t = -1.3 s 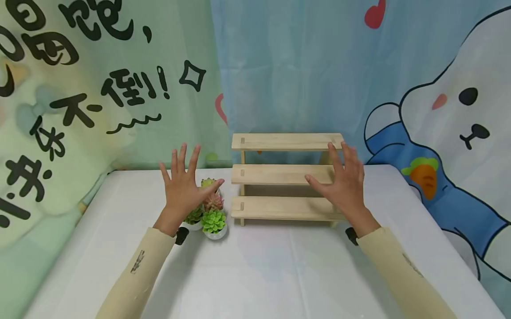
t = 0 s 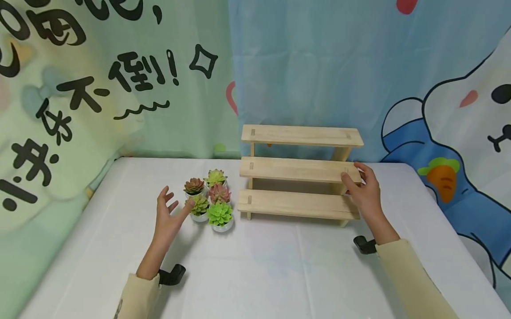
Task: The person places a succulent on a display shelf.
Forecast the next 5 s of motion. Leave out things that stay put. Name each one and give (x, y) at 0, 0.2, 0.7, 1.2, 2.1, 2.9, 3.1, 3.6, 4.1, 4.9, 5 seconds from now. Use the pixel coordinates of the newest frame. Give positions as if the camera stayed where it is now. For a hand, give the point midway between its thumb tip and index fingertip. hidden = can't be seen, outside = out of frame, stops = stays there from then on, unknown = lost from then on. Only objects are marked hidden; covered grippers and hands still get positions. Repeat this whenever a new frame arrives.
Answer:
olive-green succulent in white pot: (200, 209) (200, 209) (200, 209) (198, 209) (195, 208) (191, 205) (191, 200) (201, 184) (221, 167) (246, 143) (248, 142)
left hand: (202, 192) (207, 199) (215, 206) (218, 207) (217, 207) (213, 205) (212, 200) (222, 185) (240, 170) (264, 148) (266, 147)

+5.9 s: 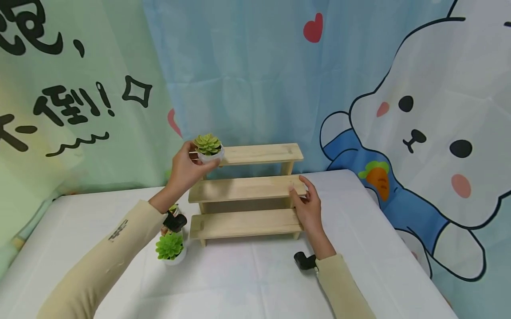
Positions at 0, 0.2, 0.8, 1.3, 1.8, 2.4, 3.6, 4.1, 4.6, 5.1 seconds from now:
left hand: (229, 153) (228, 150) (232, 147) (235, 149) (234, 149) (234, 148) (213, 152) (190, 162) (166, 181) (160, 199)

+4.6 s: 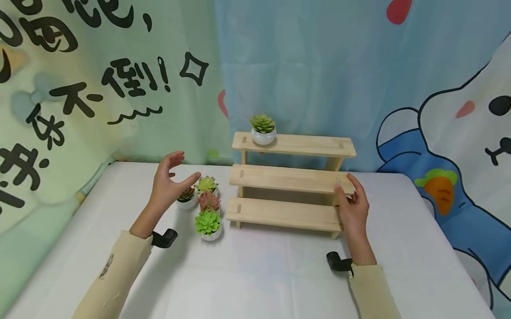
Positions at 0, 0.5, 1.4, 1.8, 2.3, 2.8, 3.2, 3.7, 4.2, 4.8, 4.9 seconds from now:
red-brown and green succulent in white pot: (187, 198) (187, 198) (187, 198) (186, 195) (185, 195) (174, 190) (174, 180) (194, 167) (221, 161) (257, 153) (264, 152)
left hand: (212, 164) (203, 180) (205, 191) (206, 194) (206, 195) (196, 190) (197, 180) (217, 169) (242, 163) (274, 155) (281, 155)

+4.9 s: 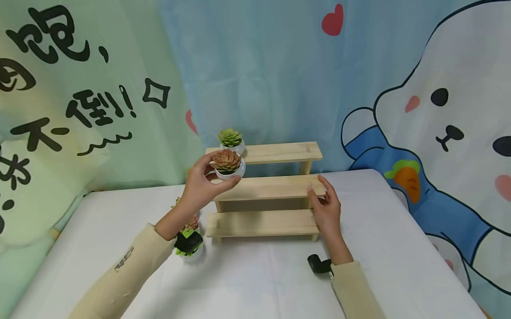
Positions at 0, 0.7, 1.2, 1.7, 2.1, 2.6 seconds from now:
red-brown and green succulent in white pot: (228, 165) (275, 157) (283, 152) (288, 147) stops
left hand: (249, 165) (293, 157) (302, 152) (307, 147) (308, 146) (299, 142)

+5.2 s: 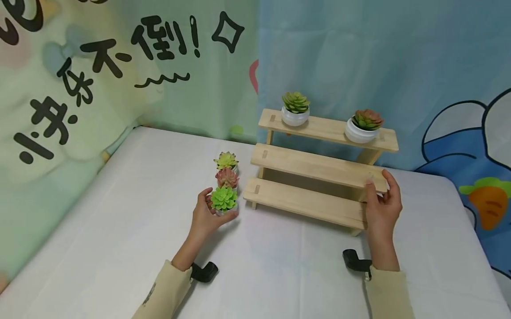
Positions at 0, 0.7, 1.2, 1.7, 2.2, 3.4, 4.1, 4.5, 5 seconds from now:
bright green succulent in white pot: (224, 202) (222, 201) (217, 202) (216, 189) (232, 170) (274, 147) (280, 149) stops
left hand: (242, 197) (244, 201) (239, 202) (239, 190) (256, 174) (297, 153) (302, 155) (302, 156) (299, 151)

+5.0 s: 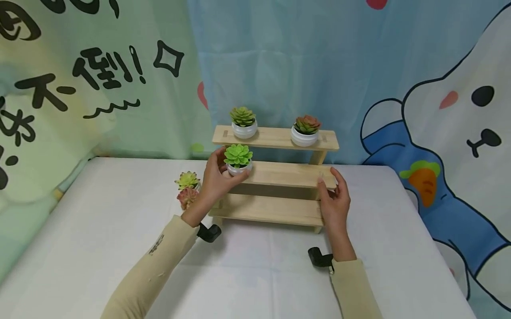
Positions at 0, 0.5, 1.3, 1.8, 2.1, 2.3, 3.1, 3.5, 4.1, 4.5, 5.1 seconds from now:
pink succulent in white pot: (188, 198) (188, 198) (188, 198) (188, 198) (188, 198) (188, 198) (187, 199) (187, 200) (185, 201) (185, 201) (204, 199)
left hand: (255, 159) (246, 166) (213, 176) (209, 185) (209, 190) (209, 193) (211, 196) (211, 197) (207, 198) (207, 198) (223, 198)

